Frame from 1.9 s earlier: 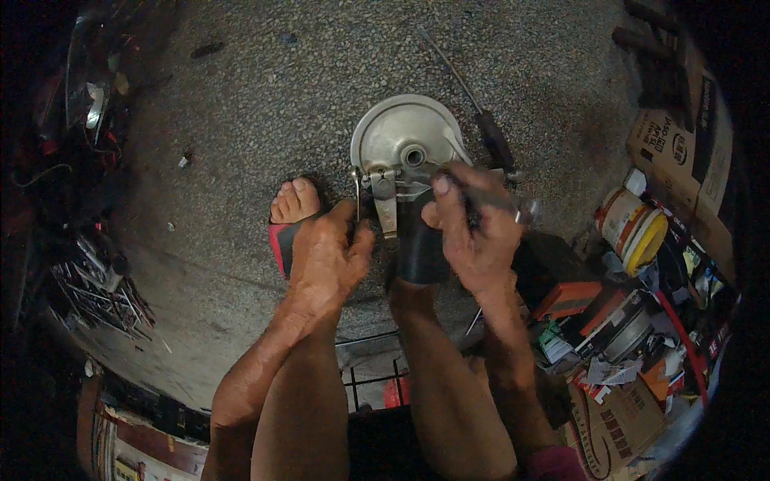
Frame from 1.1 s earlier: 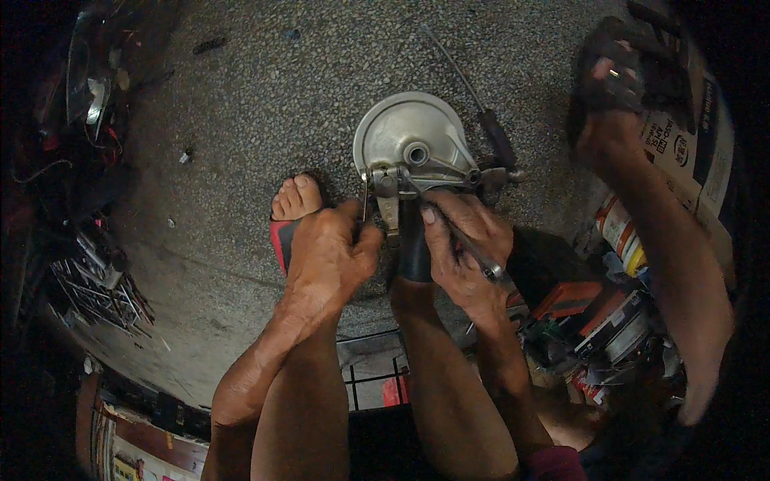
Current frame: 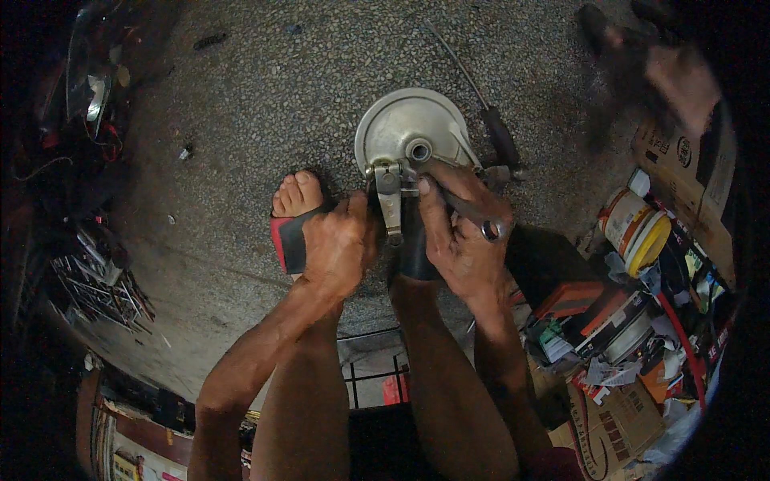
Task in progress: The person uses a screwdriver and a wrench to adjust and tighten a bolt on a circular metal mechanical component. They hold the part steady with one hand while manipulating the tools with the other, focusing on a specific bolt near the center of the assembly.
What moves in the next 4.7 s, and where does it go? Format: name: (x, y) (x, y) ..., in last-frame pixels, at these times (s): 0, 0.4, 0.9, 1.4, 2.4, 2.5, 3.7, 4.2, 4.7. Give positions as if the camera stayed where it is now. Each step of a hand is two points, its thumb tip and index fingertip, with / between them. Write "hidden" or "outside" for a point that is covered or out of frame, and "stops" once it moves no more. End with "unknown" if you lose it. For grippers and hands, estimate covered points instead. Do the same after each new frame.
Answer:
long steel combination wrench: (452, 201) (460, 198) (460, 197) (459, 185) (462, 185) (462, 186) (460, 179) stops
small steel wrench: (368, 192) (353, 194) (366, 199) (362, 191) (367, 188) (367, 188) (363, 192) (367, 188) (340, 187)
left hand: (361, 215)/(352, 197) (357, 214)/(345, 202) (365, 231)/(353, 217) (361, 212)/(340, 211) (359, 216)/(351, 197) (361, 217)/(353, 200) (360, 217)/(346, 214) (359, 218)/(354, 185) (348, 218)/(335, 189)

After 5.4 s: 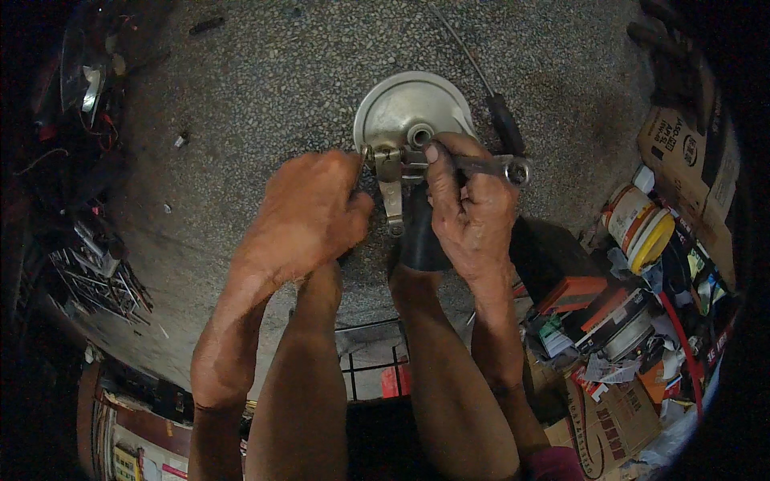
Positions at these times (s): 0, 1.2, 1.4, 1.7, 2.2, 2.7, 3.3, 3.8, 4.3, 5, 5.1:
small steel wrench: (361, 166) (366, 173) (344, 175) (361, 187) (368, 179) (368, 176) (359, 187) (368, 175) (365, 176) (375, 187) (375, 184)
left hand: (359, 200)/(340, 190) (360, 199)/(354, 177) (351, 201)/(338, 178) (359, 213)/(347, 181) (357, 209)/(346, 182) (351, 194)/(350, 168) (356, 216)/(347, 177) (352, 209)/(344, 178) (364, 199)/(358, 194) (367, 213)/(347, 198) (372, 216)/(348, 203)
right hand: (424, 161)/(431, 141) (433, 147)/(435, 142) stops

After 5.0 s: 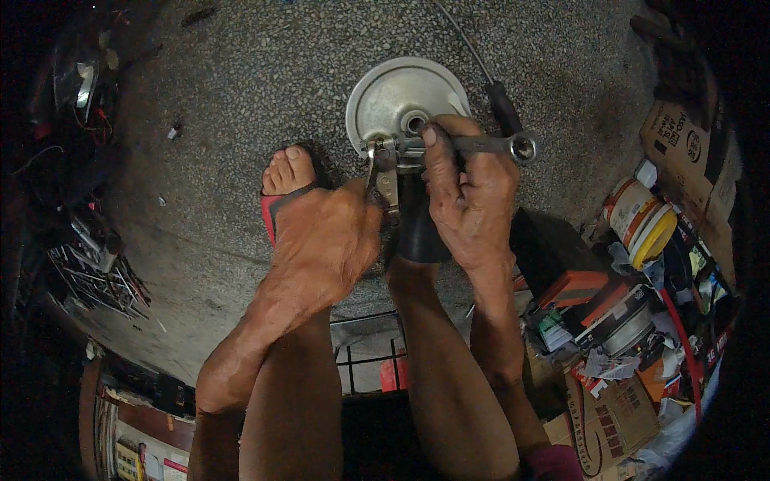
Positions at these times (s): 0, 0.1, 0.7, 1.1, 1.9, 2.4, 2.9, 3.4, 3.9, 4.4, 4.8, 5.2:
long steel combination wrench: (466, 143) (464, 141) (464, 138) (467, 137) (493, 102) (444, 221) (459, 175) (438, 78) (455, 210) (447, 219) (436, 217) (425, 216)
left hand: (362, 203)/(342, 188) (367, 206)/(342, 193) (351, 199)/(328, 188) (352, 190)/(326, 192) (362, 205)/(351, 194) (363, 210)/(350, 201) (351, 195)/(339, 183) (360, 196)/(346, 185) (365, 201)/(351, 194) (367, 201)/(352, 196) (368, 208)/(354, 207) (368, 201)/(358, 194)
right hand: (427, 132)/(430, 128) (425, 130)/(429, 127) (426, 128)/(430, 122) (426, 130)/(430, 125) (454, 95)/(455, 101) (429, 203)/(425, 183) (417, 165)/(422, 142) (411, 70)/(426, 89) (432, 183)/(432, 165) (425, 194)/(423, 177) (420, 215)/(420, 185) (416, 212)/(416, 184)

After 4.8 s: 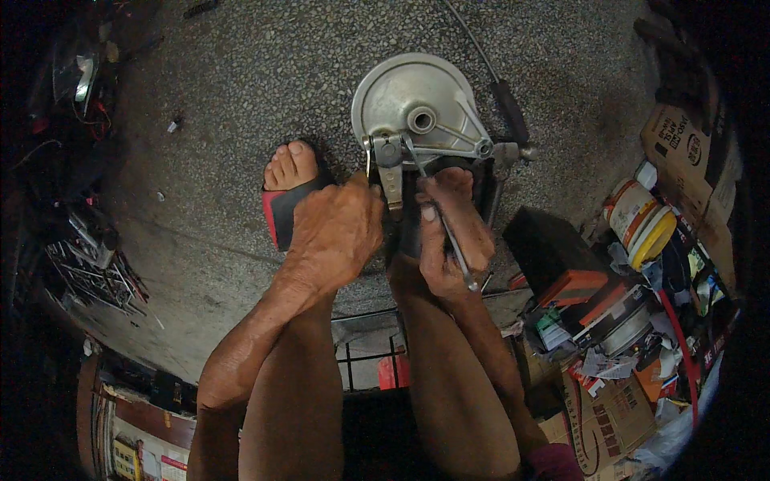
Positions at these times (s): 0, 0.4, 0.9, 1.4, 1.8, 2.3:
long steel combination wrench: (442, 214) (430, 213) (452, 116) (530, 127) (460, 216) (465, 217)
left hand: (372, 204)/(358, 203) (372, 197)/(362, 190) (368, 197)/(361, 183) (369, 199)/(357, 196) (373, 201)/(360, 199) (365, 206)/(355, 192)
right hand: (425, 212)/(427, 182) (420, 209)/(422, 181) (421, 122)/(428, 119) (483, 117)/(481, 111) (432, 198)/(432, 174) (430, 193)/(430, 170)

